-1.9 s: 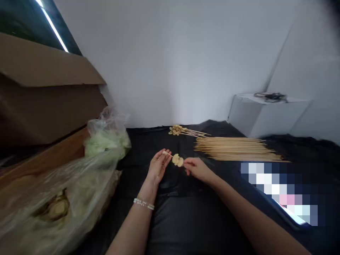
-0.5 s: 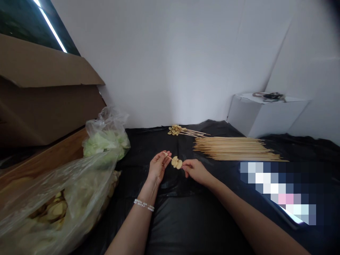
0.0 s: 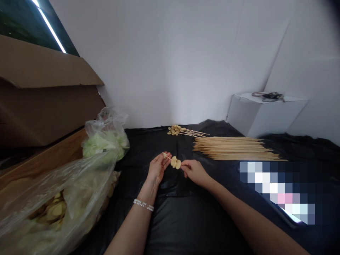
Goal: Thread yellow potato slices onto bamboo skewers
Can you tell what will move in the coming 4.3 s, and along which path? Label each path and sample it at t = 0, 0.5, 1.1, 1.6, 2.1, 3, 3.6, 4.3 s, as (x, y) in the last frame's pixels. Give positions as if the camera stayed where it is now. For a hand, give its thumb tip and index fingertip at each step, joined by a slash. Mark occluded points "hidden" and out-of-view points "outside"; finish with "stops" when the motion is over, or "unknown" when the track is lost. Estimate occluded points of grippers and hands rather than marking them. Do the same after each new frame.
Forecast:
left hand: (164, 154)/(167, 153) (166, 154)/(168, 155) (167, 154)/(169, 154) (165, 155)/(168, 155) (167, 154)/(169, 155) (167, 154)/(169, 155) (168, 155)/(171, 156) (171, 156)/(174, 155)
right hand: (182, 167)/(179, 171) (182, 167)/(180, 172) (182, 168)/(179, 172) (183, 166)/(180, 172) (182, 168)/(179, 173) (181, 169)/(180, 177) (181, 169)/(182, 178) (180, 167)/(180, 175)

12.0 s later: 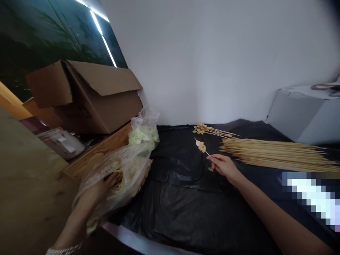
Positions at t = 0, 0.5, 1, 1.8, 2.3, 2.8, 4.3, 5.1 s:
bamboo skewer with potato slices: (205, 150) (204, 150) (204, 151) (204, 151) (204, 150) (204, 150) (199, 156) (198, 157)
yellow potato slice: hidden hidden hidden hidden hidden (150, 169) (184, 145) (185, 145)

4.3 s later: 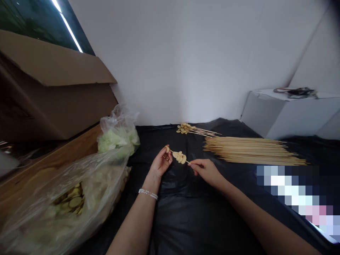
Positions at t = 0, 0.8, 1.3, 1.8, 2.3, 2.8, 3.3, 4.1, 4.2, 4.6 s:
left hand: (167, 148)/(168, 146) (168, 149)/(168, 146) (169, 149)/(168, 147) (171, 150)/(170, 148) (172, 151)/(171, 149) (172, 150)/(172, 149) (173, 150)/(173, 150) (173, 149)/(174, 151) (173, 149)/(174, 151) (178, 151)/(179, 151)
right hand: (191, 165)/(188, 167) (192, 165)/(188, 168) (192, 166)/(189, 169) (193, 167)/(190, 172) (192, 168)/(190, 174) (194, 166)/(190, 170) (192, 169)/(192, 177) (191, 167)/(192, 176) (191, 167)/(192, 176) (192, 164)/(188, 168)

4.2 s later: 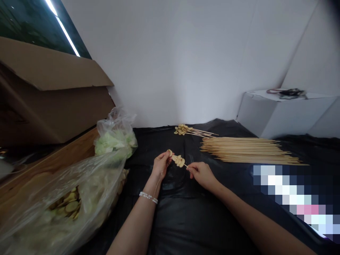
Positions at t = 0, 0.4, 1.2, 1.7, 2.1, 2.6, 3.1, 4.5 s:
bamboo skewer with potato slices: (182, 164) (183, 160) (200, 132) (193, 130) (192, 130) (196, 131) stops
left hand: (170, 150)/(171, 152) (176, 152)/(177, 152) (193, 167)/(195, 167) stops
right hand: (189, 168)/(189, 177) (189, 165)/(186, 169) (205, 138)/(203, 140) (196, 131)/(195, 131) (197, 132)/(196, 133) (220, 128)/(218, 128) unknown

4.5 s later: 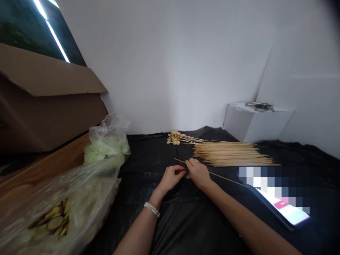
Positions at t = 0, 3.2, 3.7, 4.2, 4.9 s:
right hand: (189, 167)/(186, 164) (187, 171)/(186, 172) (187, 171)/(186, 172) (188, 171)/(187, 172) (191, 166)/(190, 168)

